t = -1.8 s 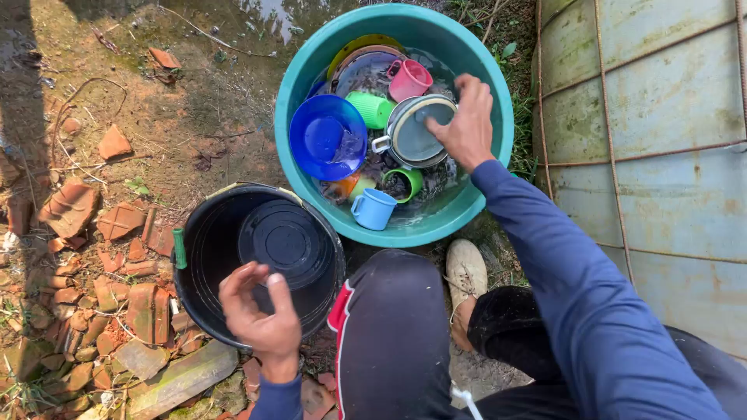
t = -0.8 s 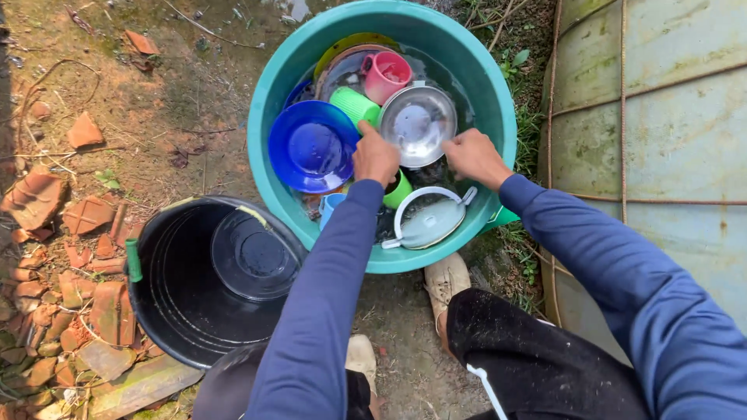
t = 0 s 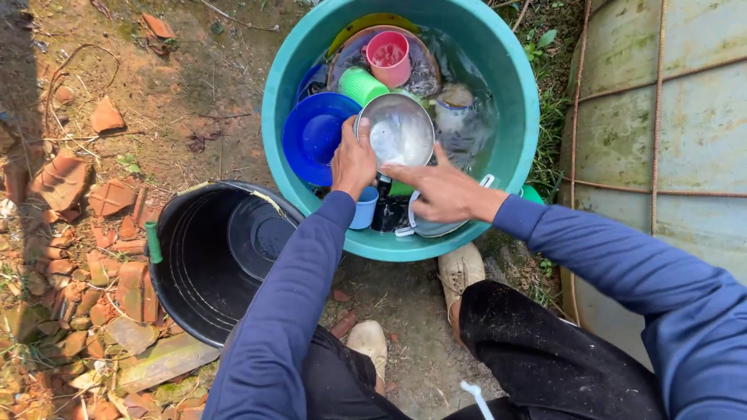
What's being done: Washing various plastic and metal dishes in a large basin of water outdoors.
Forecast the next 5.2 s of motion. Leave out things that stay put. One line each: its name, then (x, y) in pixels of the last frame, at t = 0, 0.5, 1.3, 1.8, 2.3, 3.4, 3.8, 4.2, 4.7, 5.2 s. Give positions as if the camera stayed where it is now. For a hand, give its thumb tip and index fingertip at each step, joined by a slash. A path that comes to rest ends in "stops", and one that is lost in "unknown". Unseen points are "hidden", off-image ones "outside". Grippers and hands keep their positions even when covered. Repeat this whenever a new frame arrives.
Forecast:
grey steel-lined food container: (396, 133) (400, 138) (412, 141) (409, 139) (419, 151) (410, 114) (403, 122) (417, 125) (398, 124) (410, 129)
left hand: (365, 120)/(355, 114) (370, 135)/(357, 121) (386, 133)/(376, 116) (385, 147)/(378, 111) (392, 127)/(390, 116) (389, 135)/(376, 116) (383, 131)/(371, 133) (385, 122)/(388, 142) (366, 115)/(365, 135) (386, 138)/(383, 129)
right hand: (424, 201)/(388, 166) (440, 155)/(425, 145) (434, 129)/(442, 106) (431, 124)/(430, 97) (421, 121)/(446, 122) (459, 130)/(469, 141) (416, 143)/(407, 120) (416, 182)/(387, 137) (417, 172)/(408, 155) (407, 184)/(406, 126)

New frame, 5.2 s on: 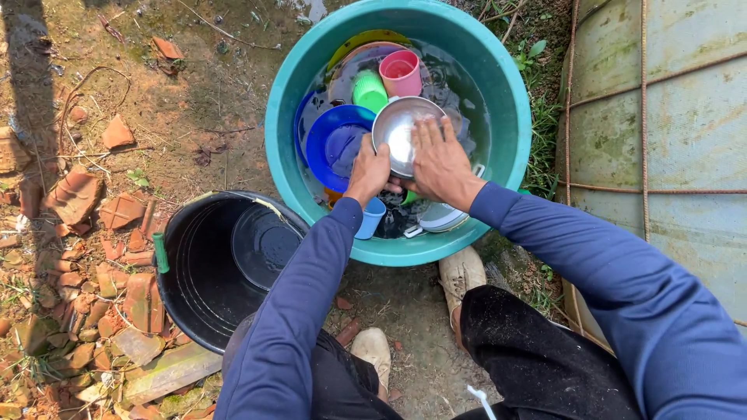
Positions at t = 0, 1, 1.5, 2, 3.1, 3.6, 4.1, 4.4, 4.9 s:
grey steel-lined food container: (409, 135) (412, 136) (400, 130) (410, 132) (432, 134) (434, 135) (421, 136) (420, 137) (403, 95)
left hand: (386, 144)/(383, 136) (388, 126)/(373, 131) (389, 120)/(361, 114) (393, 119)/(372, 121) (404, 125)/(379, 97) (404, 132)/(395, 110) (392, 129)/(385, 108) (391, 130)/(385, 103) (372, 102)/(398, 55)
right hand: (407, 189)/(405, 132) (427, 122)/(433, 116) (415, 145)/(430, 110) (411, 137)/(435, 116) (447, 140)/(445, 124) (433, 125)/(453, 99) (433, 133)/(453, 127) (441, 113)/(464, 129) (458, 149)/(452, 135)

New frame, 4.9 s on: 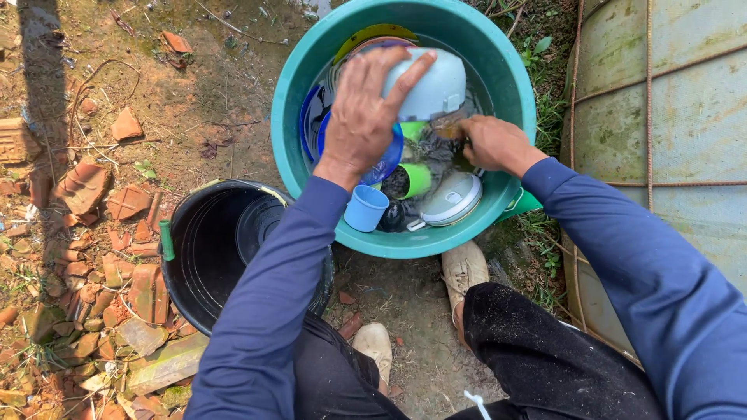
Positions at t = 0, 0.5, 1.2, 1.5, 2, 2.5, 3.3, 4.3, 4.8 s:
grey steel-lined food container: (425, 84) (111, 72) (216, 158) stops
grey lid with white handle and clips: (451, 198) (440, 204) (445, 177) (445, 153) (447, 96) (218, 108) (211, 157) stops
light blue plastic mug: (366, 208) (366, 208) (366, 208) (366, 208) (366, 208) (366, 208) (374, 204) (453, 147) (450, 158)
left hand: (393, 91)/(424, 44) (102, 96)/(59, 81) (172, 103)/(106, 80) (286, 84)/(235, 31) (184, 153)/(155, 130) (195, 296)/(170, 296) (194, 319)/(172, 323) (198, 319)/(170, 321) (187, 324)/(149, 328)
right hand: (468, 146)/(463, 132) (445, 203)/(440, 174) (457, 164)/(454, 138) (467, 155)/(449, 131) (471, 104)/(479, 84) (224, 112)/(224, 73) (374, 223)/(377, 208) (458, 178)/(456, 160) (443, 138)/(438, 147)

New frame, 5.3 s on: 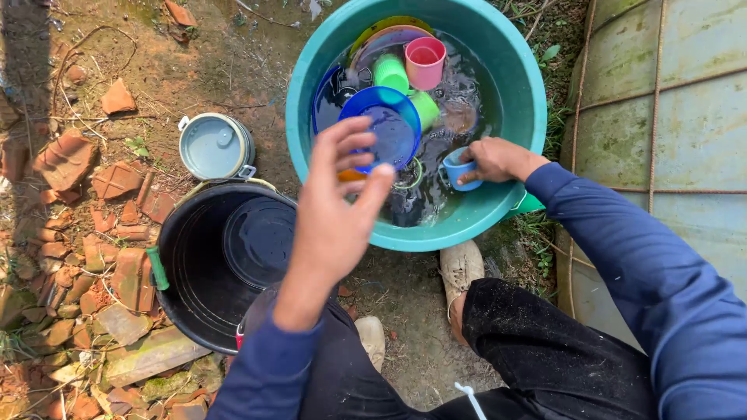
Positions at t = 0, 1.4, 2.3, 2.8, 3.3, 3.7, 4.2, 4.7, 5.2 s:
light blue plastic mug: (462, 169) (414, 148) (426, 158) (427, 151) (424, 149) (428, 151) (510, 107) (510, 120) (454, 166)
dark blue plastic bowl: (381, 129) (381, 129) (381, 129) (381, 129) (381, 129) (381, 129) (381, 129) (381, 131) (358, 120)
left hand: (388, 174)/(360, 122) (417, 174)/(417, 114) (427, 187)/(424, 120) (435, 186)/(431, 118) (432, 182)/(430, 118) (437, 182)/(430, 122) (438, 168)/(410, 98) (360, 136)/(332, 100) (333, 119)/(319, 98)
right hand: (462, 186)/(466, 172) (439, 194)/(416, 153) (431, 151)/(419, 80) (436, 140)/(419, 103) (436, 147)/(426, 118) (436, 138)/(434, 130) (529, 112)/(511, 90) (540, 100)/(521, 92) (468, 176)/(450, 144)

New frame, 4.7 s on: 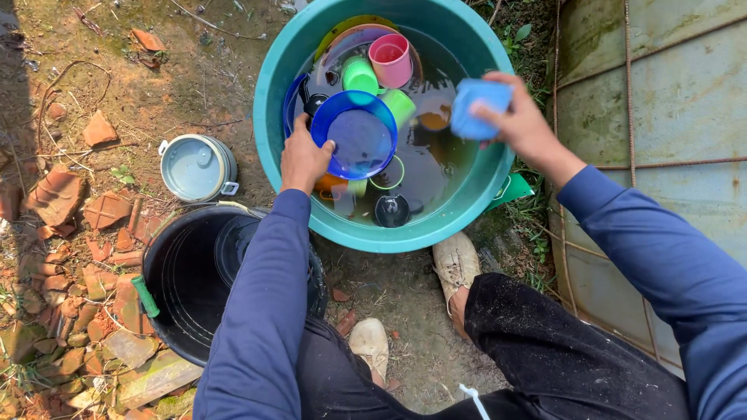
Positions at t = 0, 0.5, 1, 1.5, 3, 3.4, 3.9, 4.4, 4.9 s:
light blue plastic mug: (480, 110) (434, 161) (462, 142) (396, 144) (475, 102) (423, 113) (212, 147) (163, 208) (237, 308)
dark blue plastic bowl: (354, 134) (322, 129) (285, 111) (154, 114) (408, 163) (254, 89) (104, 164) outside (240, 275)
left hand: (331, 143)/(297, 111) (295, 133)/(277, 113) (253, 133)/(225, 97) (138, 153)/(96, 119) (380, 125)/(376, 142) (222, 109)/(227, 109) (91, 192)/(98, 180) outside (106, 244)/(76, 231)
right hand: (500, 89)/(485, 80) (447, 171)/(424, 140) (447, 130)/(462, 140) (401, 165)/(392, 112) (476, 129)/(488, 72) (430, 147)/(427, 85) (229, 173)/(209, 110) (181, 239)/(153, 163) (306, 206)/(297, 188)

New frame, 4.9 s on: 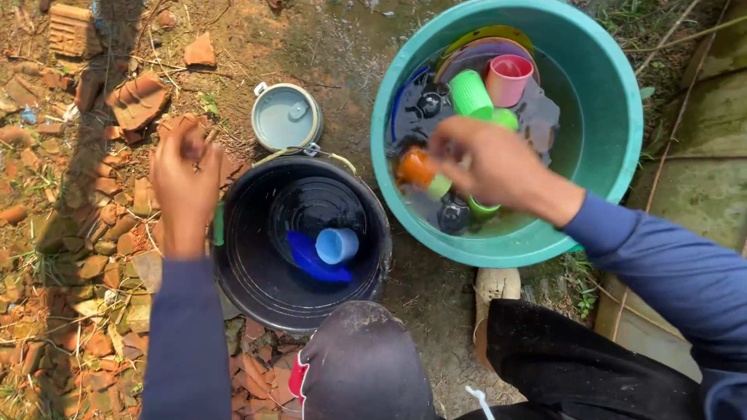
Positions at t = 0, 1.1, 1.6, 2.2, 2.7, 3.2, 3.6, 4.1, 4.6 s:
grey steel-lined food container: (288, 120) (194, 52) (288, 277) (309, 192) stops
grey lid with white handle and clips: (285, 117) (190, 48) (286, 277) (331, 198) stops
lime green plastic mug: (483, 204) (511, 186) (549, 161) (487, 171) (521, 187) (468, 174) (328, 232) stops
black bucket with green grip: (301, 243) (301, 243) (301, 243) (301, 243) (289, 221) (293, 208) (288, 203) (286, 193) (331, 191)
left hand: (216, 145)/(193, 124) (151, 82)/(134, 74) (243, 294)/(215, 269) (266, 260)/(237, 239) (227, 244)/(203, 229) (220, 229)/(194, 211) (223, 227)/(198, 208) (219, 216)/(195, 199) (296, 165)/(244, 123)
right hand: (440, 171)/(435, 152) (522, 179)/(507, 167) (562, 190)/(539, 141) (499, 189)/(482, 153) (517, 170)/(517, 159) (486, 211)/(458, 149) (422, 225)/(414, 187) (529, 163)/(540, 108) (564, 136)/(542, 147)

